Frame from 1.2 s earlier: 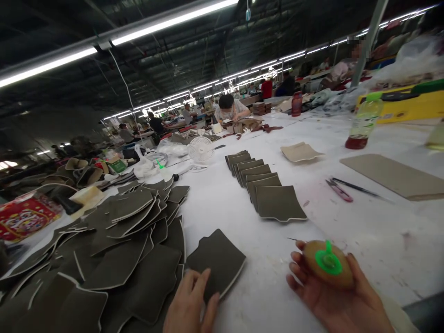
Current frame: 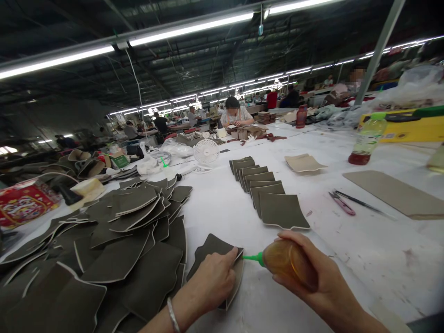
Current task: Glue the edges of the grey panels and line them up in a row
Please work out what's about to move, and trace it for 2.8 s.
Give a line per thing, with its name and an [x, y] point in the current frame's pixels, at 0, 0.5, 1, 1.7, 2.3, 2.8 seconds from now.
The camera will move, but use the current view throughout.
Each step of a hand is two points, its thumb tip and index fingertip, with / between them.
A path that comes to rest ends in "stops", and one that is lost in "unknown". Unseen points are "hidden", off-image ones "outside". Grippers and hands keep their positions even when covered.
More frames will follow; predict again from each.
amber glue bottle with green nozzle: [289, 262] [281, 259] [288, 264] [287, 274] [287, 282] [287, 294]
right hand: [275, 269]/[282, 237] [270, 265]/[274, 238] [276, 265]/[279, 240] [279, 275]/[281, 249] [281, 290]/[281, 260] [282, 298]/[279, 261]

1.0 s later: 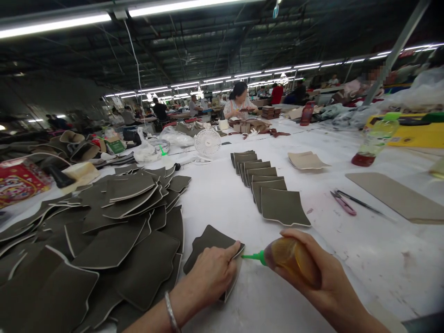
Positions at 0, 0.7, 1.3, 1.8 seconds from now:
amber glue bottle with green nozzle: [291, 261] [289, 270] [289, 278] [288, 290]
right hand: [278, 261]/[283, 236] [281, 271]/[284, 245] [282, 286]/[283, 256] [283, 295]/[281, 257]

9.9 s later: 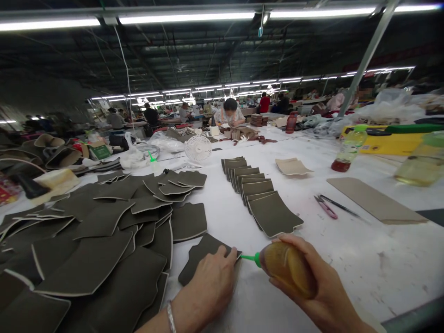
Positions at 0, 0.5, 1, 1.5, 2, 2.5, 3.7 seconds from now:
amber glue bottle with green nozzle: [287, 266] [287, 267] [291, 269] [292, 278] [291, 294] [287, 306] [294, 277]
right hand: [276, 275]/[283, 244] [277, 270]/[282, 243] [283, 268]/[288, 244] [286, 283]/[290, 255] [285, 305]/[288, 269] [287, 308]/[285, 266] [288, 281]/[294, 255]

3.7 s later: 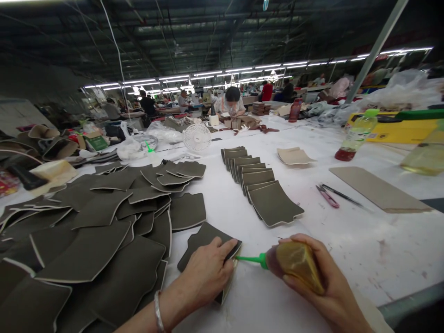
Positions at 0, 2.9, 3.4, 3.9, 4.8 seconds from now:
amber glue bottle with green nozzle: [293, 265] hidden hidden [330, 275] [274, 250]
dark grey panel: [209, 254] [291, 215] stops
dark grey panel: [187, 210] [216, 277] [214, 275] [202, 257] [199, 251]
left hand: [228, 258]/[239, 242] [219, 315]/[226, 278] [218, 317]/[226, 275] [214, 257]/[225, 253] [219, 254]/[231, 247]

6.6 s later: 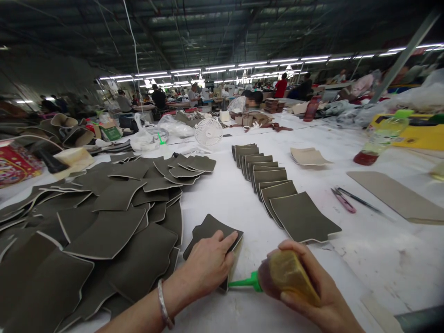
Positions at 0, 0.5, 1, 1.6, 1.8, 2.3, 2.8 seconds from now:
amber glue bottle with green nozzle: [287, 277] [294, 259] [294, 261] [291, 261] [289, 278] [295, 261] [295, 245]
right hand: [286, 279]/[285, 245] [287, 266]/[291, 237] [287, 268]/[292, 238] [285, 269]/[290, 241] [287, 279]/[288, 244] [287, 265]/[292, 236] [286, 252]/[295, 228]

